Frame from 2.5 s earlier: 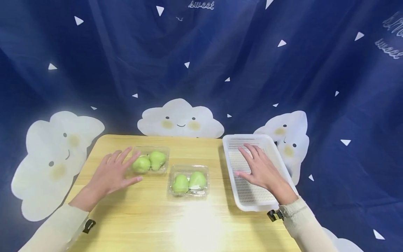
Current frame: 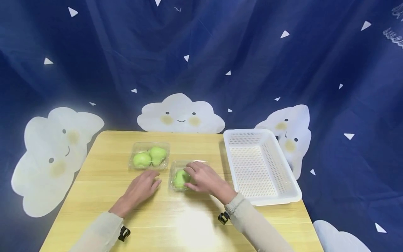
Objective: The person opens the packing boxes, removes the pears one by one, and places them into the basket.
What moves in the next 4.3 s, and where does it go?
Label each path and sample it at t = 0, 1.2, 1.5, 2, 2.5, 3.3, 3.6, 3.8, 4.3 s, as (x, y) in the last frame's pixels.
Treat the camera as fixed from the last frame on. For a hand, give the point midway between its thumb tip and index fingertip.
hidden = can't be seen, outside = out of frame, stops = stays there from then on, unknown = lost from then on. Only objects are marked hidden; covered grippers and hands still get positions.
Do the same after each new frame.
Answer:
left hand: (157, 178) (164, 182) (166, 183) (166, 183) (167, 186) (168, 185) stops
right hand: (183, 177) (171, 185) (171, 184) (170, 184) (171, 183) (171, 195) (171, 194) (172, 192) (175, 191)

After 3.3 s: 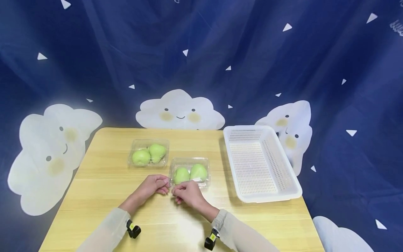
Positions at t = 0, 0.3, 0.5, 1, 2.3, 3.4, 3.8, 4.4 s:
left hand: (167, 183) (168, 184) (168, 184) (169, 185) (174, 184) (176, 186) stops
right hand: (171, 193) (170, 191) (171, 190) (174, 189) (181, 188) stops

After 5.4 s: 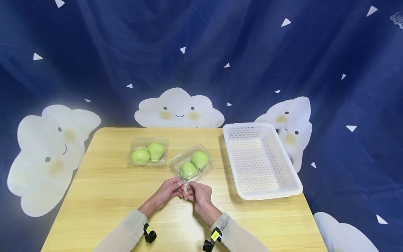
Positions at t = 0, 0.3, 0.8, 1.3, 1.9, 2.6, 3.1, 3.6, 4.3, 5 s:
left hand: (182, 186) (182, 186) (179, 181) (177, 180) (176, 180) (176, 180) (178, 183) stops

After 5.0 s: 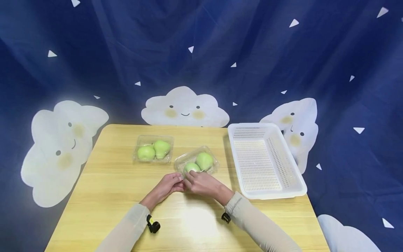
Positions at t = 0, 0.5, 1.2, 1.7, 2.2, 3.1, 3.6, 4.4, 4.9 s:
left hand: (182, 181) (182, 179) (183, 181) (181, 180) (180, 178) (176, 177) (173, 175) (171, 179) (191, 183)
right hand: (186, 181) (186, 183) (185, 182) (185, 176) (186, 171) (194, 172) (202, 170) (206, 172) (213, 174)

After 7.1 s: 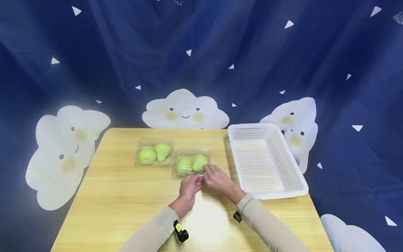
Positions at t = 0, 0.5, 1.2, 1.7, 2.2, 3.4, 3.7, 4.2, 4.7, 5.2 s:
left hand: (200, 177) (199, 179) (199, 179) (199, 179) (201, 180) (192, 187) (185, 187) (174, 184) (171, 177) (172, 172)
right hand: (206, 173) (208, 163) (212, 141) (212, 130) (212, 131) (203, 152) (202, 157) (201, 164) (200, 169) (199, 170)

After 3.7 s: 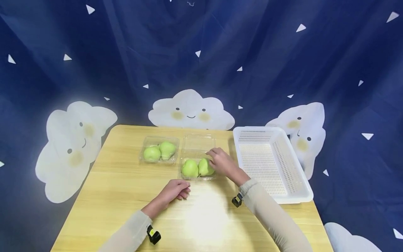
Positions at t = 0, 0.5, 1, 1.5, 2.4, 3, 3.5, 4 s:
green pear: (206, 167) (205, 168) (204, 168) (203, 168) (205, 165) (213, 161) (228, 159) (250, 159)
left hand: (189, 187) (178, 184) (175, 176) (176, 172) stops
right hand: (206, 158) (205, 164) (204, 169) (203, 170) (204, 166) (213, 162) (228, 159) (250, 159)

